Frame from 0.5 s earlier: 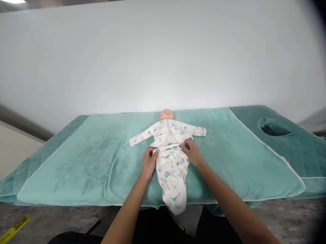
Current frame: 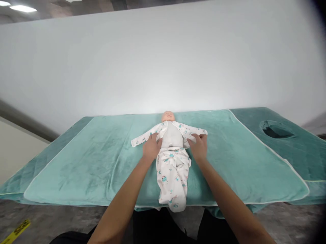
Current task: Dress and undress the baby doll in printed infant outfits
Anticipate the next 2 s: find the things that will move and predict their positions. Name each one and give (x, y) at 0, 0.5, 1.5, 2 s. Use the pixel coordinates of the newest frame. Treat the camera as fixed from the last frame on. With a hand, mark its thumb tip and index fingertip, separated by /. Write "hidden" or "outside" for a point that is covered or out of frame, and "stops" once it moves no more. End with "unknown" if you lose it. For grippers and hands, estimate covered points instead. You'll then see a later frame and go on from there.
right hand: (190, 138)/(192, 136) (199, 141)/(197, 137) (188, 138)/(185, 136) (181, 158)/(185, 157)

